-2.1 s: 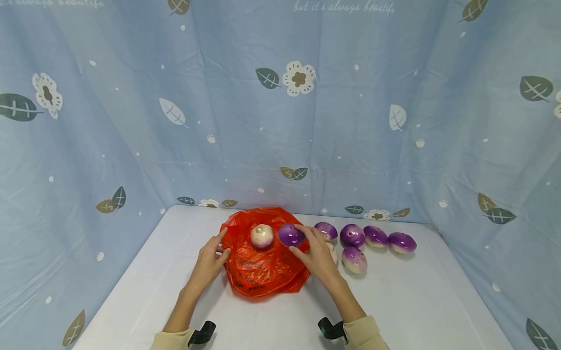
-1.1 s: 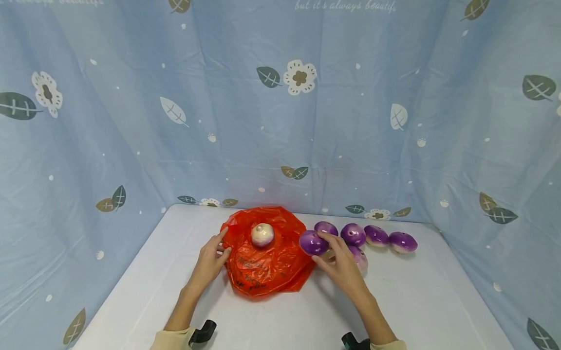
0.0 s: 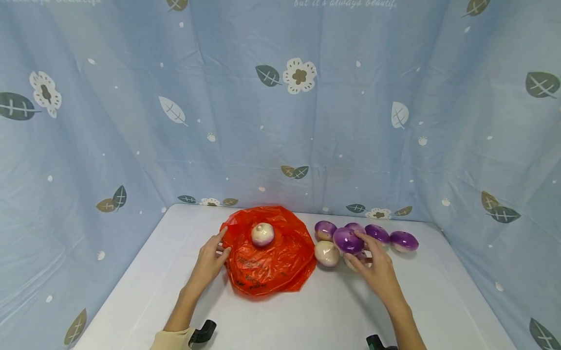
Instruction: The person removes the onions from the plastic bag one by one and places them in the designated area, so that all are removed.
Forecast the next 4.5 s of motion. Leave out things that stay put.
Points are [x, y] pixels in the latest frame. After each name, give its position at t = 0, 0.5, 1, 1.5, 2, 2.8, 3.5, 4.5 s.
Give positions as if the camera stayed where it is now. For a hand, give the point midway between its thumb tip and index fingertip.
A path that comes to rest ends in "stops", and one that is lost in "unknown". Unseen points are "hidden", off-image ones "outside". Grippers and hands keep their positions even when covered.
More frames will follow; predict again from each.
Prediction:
purple onion: [348, 241] [362, 240] [371, 243] [375, 248] [378, 253] stops
right hand: [351, 248] [366, 246] [375, 247] [380, 251] [382, 255] [383, 258] [386, 257] [378, 246]

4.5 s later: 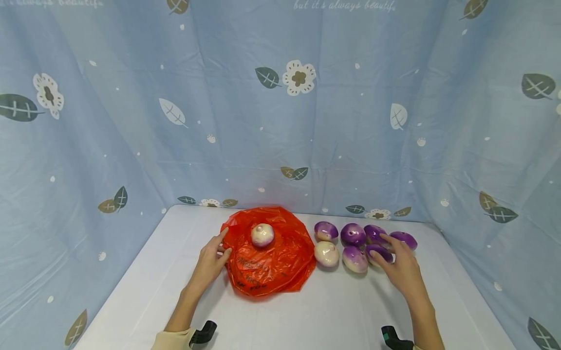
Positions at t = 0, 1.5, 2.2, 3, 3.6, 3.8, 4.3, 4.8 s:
right hand: [377, 246] [302, 245] [283, 246] [273, 244] [266, 235] [265, 234] [260, 236] [260, 237]

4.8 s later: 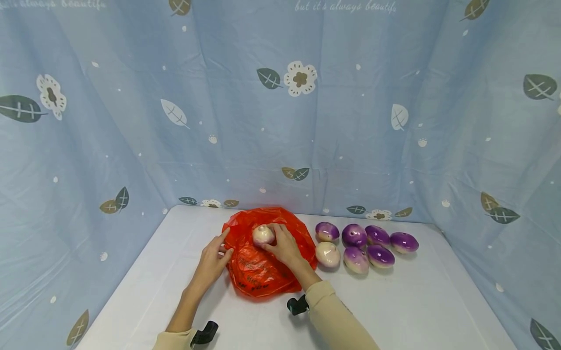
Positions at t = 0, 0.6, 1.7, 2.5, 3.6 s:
white and purple onion: [264, 236] [264, 237] [286, 233] [340, 230] [402, 250]
right hand: [261, 238] [262, 238] [286, 236] [344, 236] [409, 255]

